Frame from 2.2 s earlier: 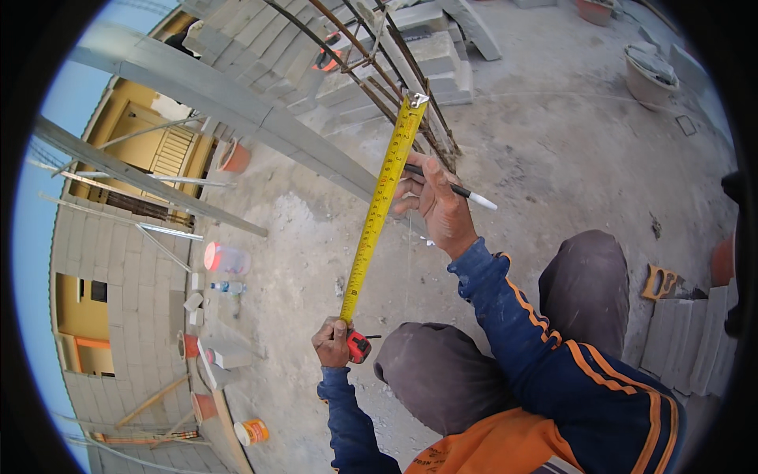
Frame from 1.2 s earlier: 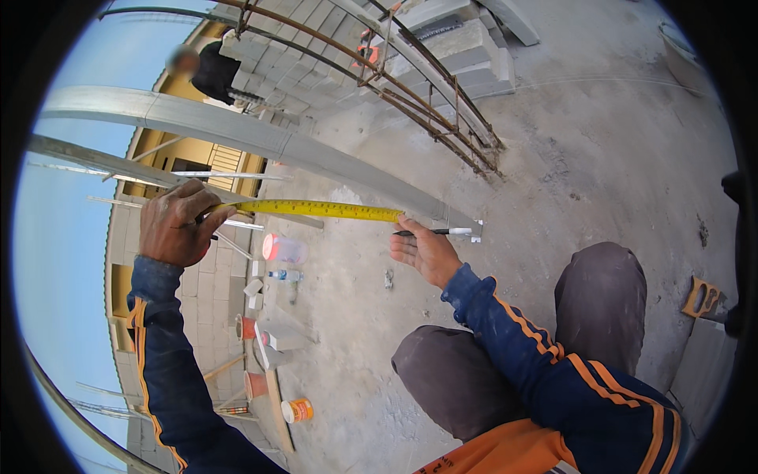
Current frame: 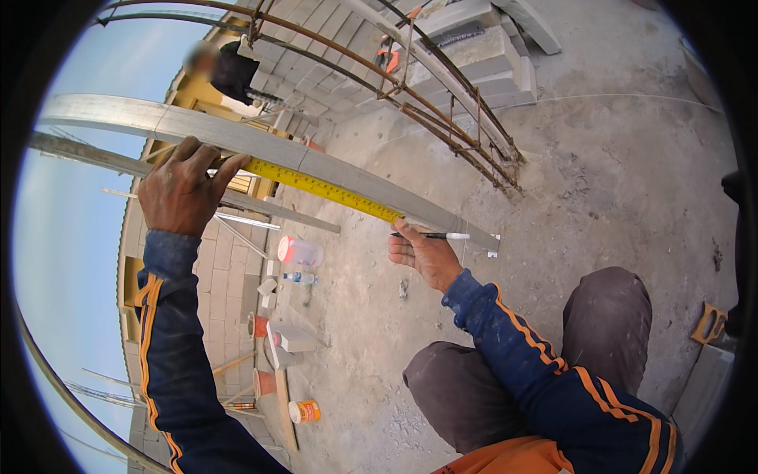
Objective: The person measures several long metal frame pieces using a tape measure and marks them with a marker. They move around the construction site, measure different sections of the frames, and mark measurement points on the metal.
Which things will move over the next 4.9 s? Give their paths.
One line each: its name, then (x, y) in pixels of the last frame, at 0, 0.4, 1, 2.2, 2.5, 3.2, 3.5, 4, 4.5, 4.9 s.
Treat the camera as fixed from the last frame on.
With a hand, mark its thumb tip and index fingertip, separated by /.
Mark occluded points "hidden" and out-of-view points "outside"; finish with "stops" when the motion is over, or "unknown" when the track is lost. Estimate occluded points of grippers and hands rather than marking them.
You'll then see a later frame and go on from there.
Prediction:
red tape measure with yellow blade: (310, 185) (310, 185) (313, 184) (315, 188) (316, 188) (323, 202) (364, 220) (393, 224) (404, 227) (402, 225)
black marker with white cap: (434, 236) (433, 235) (446, 242) (435, 242) (438, 243) (420, 250) (418, 253) (444, 260) (450, 262) (451, 260)
left hand: (243, 161)/(217, 153) (240, 161)/(213, 156) (235, 158)/(212, 157) (228, 158)/(210, 156) (228, 158)/(209, 156) (243, 184)/(223, 182) (301, 212)/(276, 207) (342, 208)/(315, 209) (356, 211)/(329, 212) (353, 209)/(325, 210)
right hand: (399, 220)/(394, 230) (397, 220)/(394, 229) (428, 222)/(420, 225) (420, 225)/(413, 222) (422, 225)/(415, 222) (406, 232)/(388, 235) (422, 238)/(410, 240) (438, 242)/(430, 244) stops

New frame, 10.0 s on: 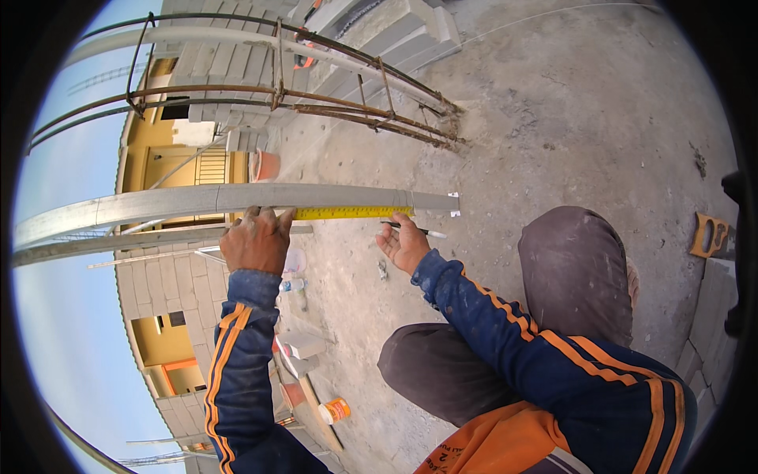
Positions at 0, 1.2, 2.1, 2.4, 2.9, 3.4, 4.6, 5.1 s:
red tape measure with yellow blade: (346, 212) (347, 213) (323, 302) (351, 322) (372, 312) (377, 305) (89, 205) (82, 198)
black marker with white cap: (413, 229) hidden (399, 231) (387, 223) (388, 216) (401, 218) hidden hidden
left hand: (292, 211)/(266, 224) (294, 213)/(267, 225) (306, 363)/(312, 366) (354, 371)/(369, 374) (376, 359)/(391, 363) (379, 355)/(396, 359) (156, 193)/(175, 182) (148, 193)/(163, 183)
right hand: (395, 213)/(391, 219) (395, 213)/(393, 218) (368, 222)/(372, 214) (354, 211)/(357, 202) (358, 205)/(360, 200) (368, 199)/(373, 195) (31, 255)/(28, 215) unknown

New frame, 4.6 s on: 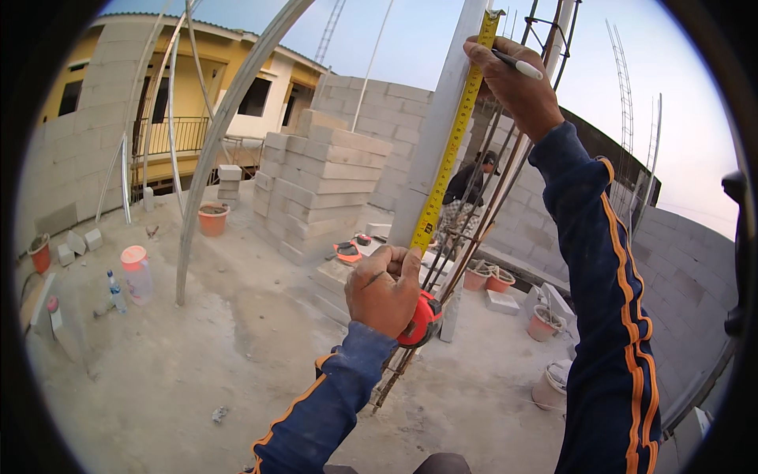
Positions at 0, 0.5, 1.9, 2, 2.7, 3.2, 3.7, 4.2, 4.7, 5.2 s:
red tape measure with yellow blade: (443, 178) (446, 162) (450, 139) (450, 138) (447, 142) (449, 140) (450, 138) (451, 137) (445, 136) (442, 132)
black marker with white cap: (513, 62) (524, 54) (514, 90) (513, 89) (526, 78) outside (518, 20) (511, 21) (532, 51) (497, 72)
left hand: (414, 254)/(407, 266) (416, 245)/(408, 252) (431, 242)/(427, 196) (431, 243)/(430, 196) (429, 245)/(437, 194) (425, 247)/(431, 198) (416, 253)/(430, 199) (416, 250)/(429, 200) (421, 244)/(429, 202) (416, 242)/(427, 201)
right hand: (464, 42)/(468, 51) (478, 39)/(480, 43) (461, 75)/(474, 76) (460, 74)/(473, 75) (476, 50)/(478, 67) outside/(485, 27) (473, 23)/(490, 37) (468, 27)/(486, 43) (486, 36)/(494, 52) (475, 50)/(484, 46)

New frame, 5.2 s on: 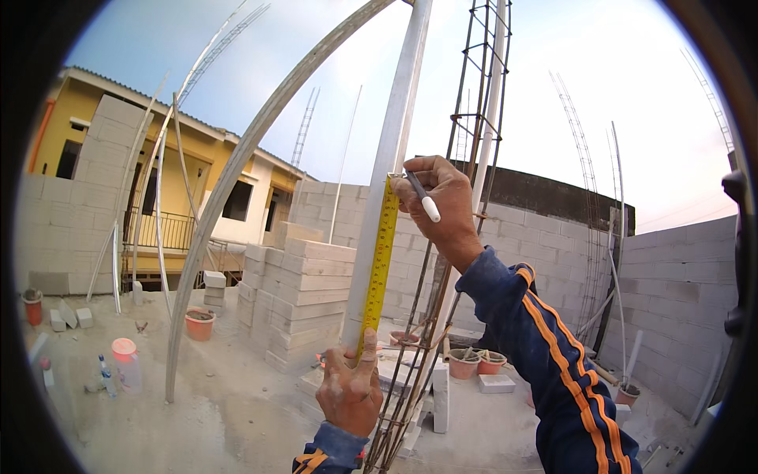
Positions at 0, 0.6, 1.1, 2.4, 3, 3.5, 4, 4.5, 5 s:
red tape measure with yellow blade: (380, 263) (405, 155) (395, 179) hidden hidden (406, 177) (396, 173) (397, 195) (429, 79)
black marker with white cap: (422, 194) (449, 106) (440, 113) (489, 134) (483, 126) (468, 95) (454, 93) (456, 131) (473, 37)
left hand: (369, 365)/(372, 330) (401, 269)/(397, 223) (392, 281)/(388, 226) (417, 312)/(401, 280) (417, 297)/(401, 269) (401, 274)/(389, 250) (395, 262)/(385, 240) (392, 282)/(383, 255) (433, 154)/(425, 113)
right hand: (397, 179)/(408, 170) (411, 90)/(420, 88) (417, 106)/(427, 98) (438, 127)/(443, 115) (434, 120)/(440, 109) (433, 105)/(436, 98) (424, 100)/(424, 93) (413, 131)/(428, 124) (440, 36)/(448, 36)

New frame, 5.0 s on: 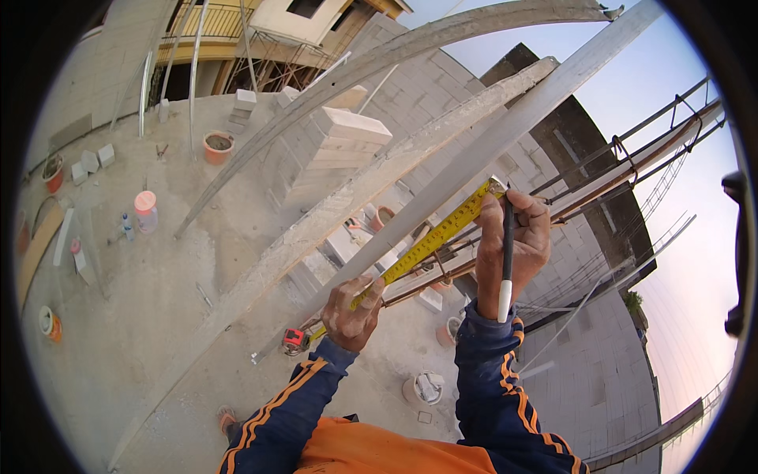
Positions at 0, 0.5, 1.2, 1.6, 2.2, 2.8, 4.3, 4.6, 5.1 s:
red tape measure with yellow blade: (409, 261) (410, 242) (472, 203) (477, 201) (459, 210) (459, 210) (409, 241) (410, 234) (499, 181)
black marker with white cap: (507, 255) (533, 221) (512, 236) (509, 237) (509, 235) (509, 236) (550, 223) (497, 238) (622, 162)
left hand: (374, 295)/(382, 281) (380, 273)/(390, 257) (376, 280)/(381, 267) (374, 279)/(379, 267) (376, 277)/(381, 263) (377, 278)/(381, 262) (372, 276)/(375, 263) (372, 275)/(374, 263) (455, 224)/(467, 208)
right hand: (491, 202)/(507, 201) (520, 165)/(536, 164) (503, 180)/(519, 182) (501, 182)/(517, 183) (498, 179)/(516, 179) (497, 180)/(514, 181) (518, 179)/(519, 175) (483, 185)/(497, 186) (613, 108)/(622, 111)

